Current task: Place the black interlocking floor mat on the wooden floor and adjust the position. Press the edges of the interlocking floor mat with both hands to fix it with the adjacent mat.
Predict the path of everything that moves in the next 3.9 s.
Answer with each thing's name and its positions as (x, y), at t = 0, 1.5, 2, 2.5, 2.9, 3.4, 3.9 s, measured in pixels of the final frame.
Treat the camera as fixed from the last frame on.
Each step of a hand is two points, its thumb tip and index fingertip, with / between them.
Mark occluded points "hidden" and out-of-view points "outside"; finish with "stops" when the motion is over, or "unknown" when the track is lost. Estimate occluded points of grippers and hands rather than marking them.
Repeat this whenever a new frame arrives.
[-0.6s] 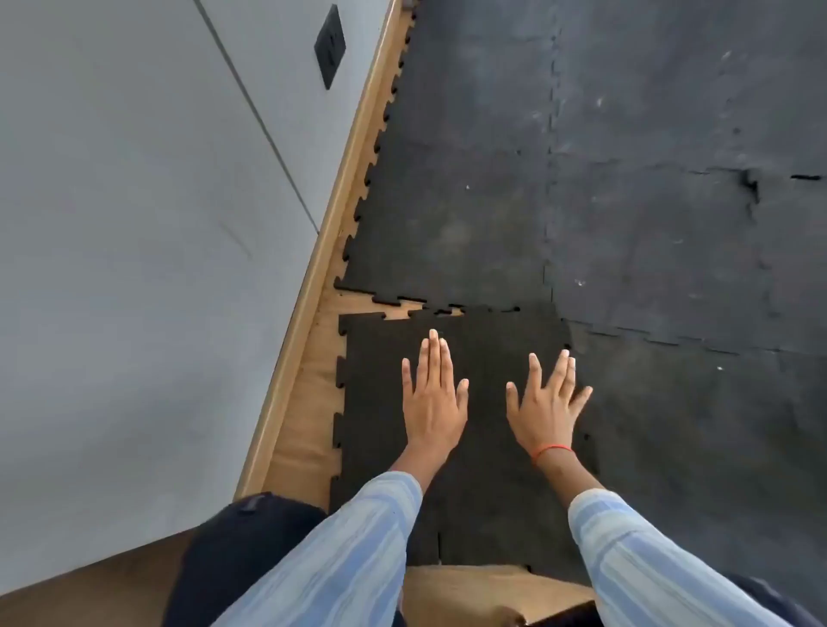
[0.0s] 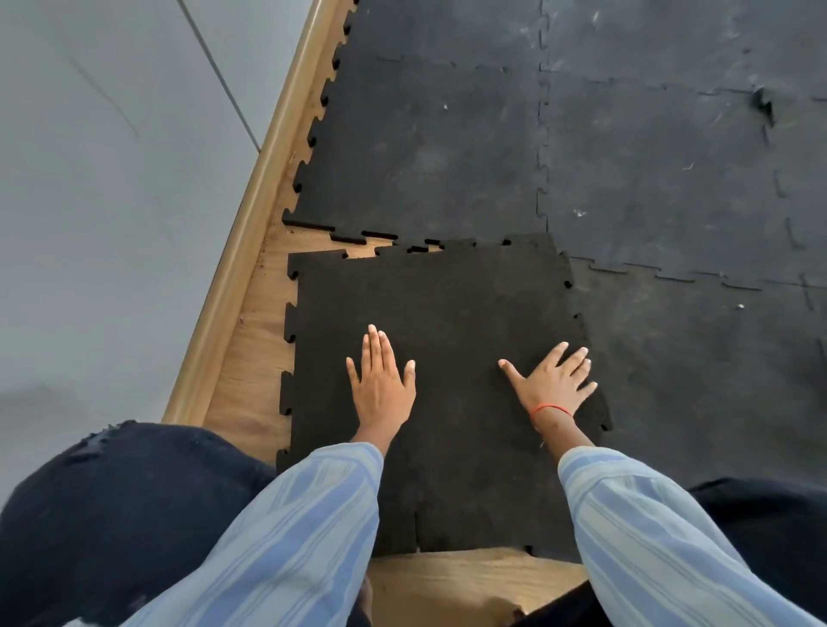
black interlocking floor mat: (435, 381) (441, 387) (433, 380) (408, 374) (403, 378) (403, 377) (399, 373)
left hand: (409, 360)/(377, 330) (323, 318)/(284, 338) (266, 293)/(255, 318) (284, 270)/(258, 298) (351, 314)/(297, 303) (403, 338)/(354, 312) (397, 337)/(347, 314)
right hand: (500, 359)/(567, 345) (536, 340)/(575, 374) (544, 344)/(578, 366) (507, 359)/(543, 377) (539, 349)/(558, 348) (509, 344)/(551, 329) (508, 343)/(542, 326)

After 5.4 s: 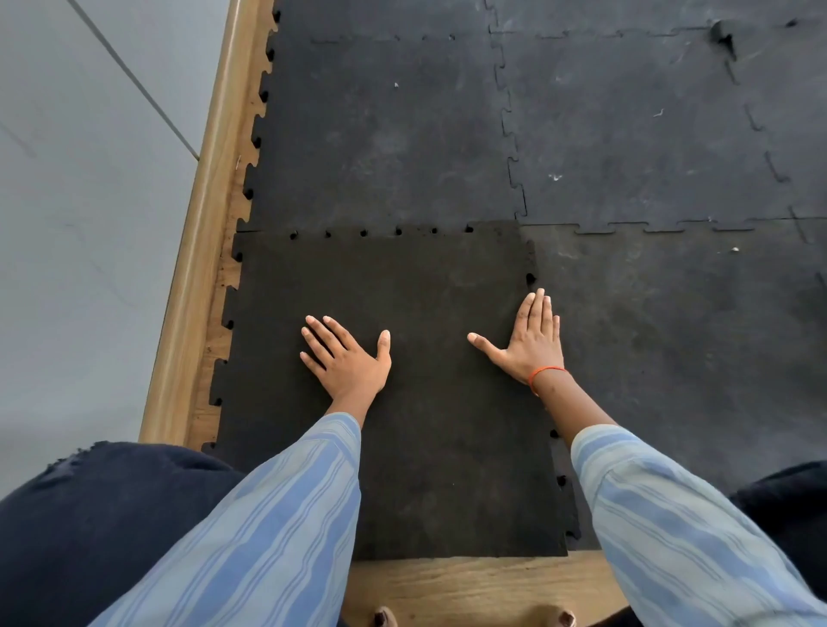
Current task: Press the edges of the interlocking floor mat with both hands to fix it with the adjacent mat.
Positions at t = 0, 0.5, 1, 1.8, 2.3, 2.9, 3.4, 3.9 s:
left hand: (384, 335)/(324, 322) (410, 299)/(377, 262) (435, 263)/(418, 230) (375, 265)/(330, 231) (376, 277)/(326, 249) (460, 350)/(427, 309) (461, 350)/(427, 309) (463, 352)/(429, 317)
right hand: (472, 338)/(533, 296) (469, 302)/(514, 259) (479, 265)/(503, 235) (454, 259)/(471, 229) (484, 283)/(512, 253) (498, 348)/(530, 318) (513, 389)/(545, 360) (526, 426)/(552, 400)

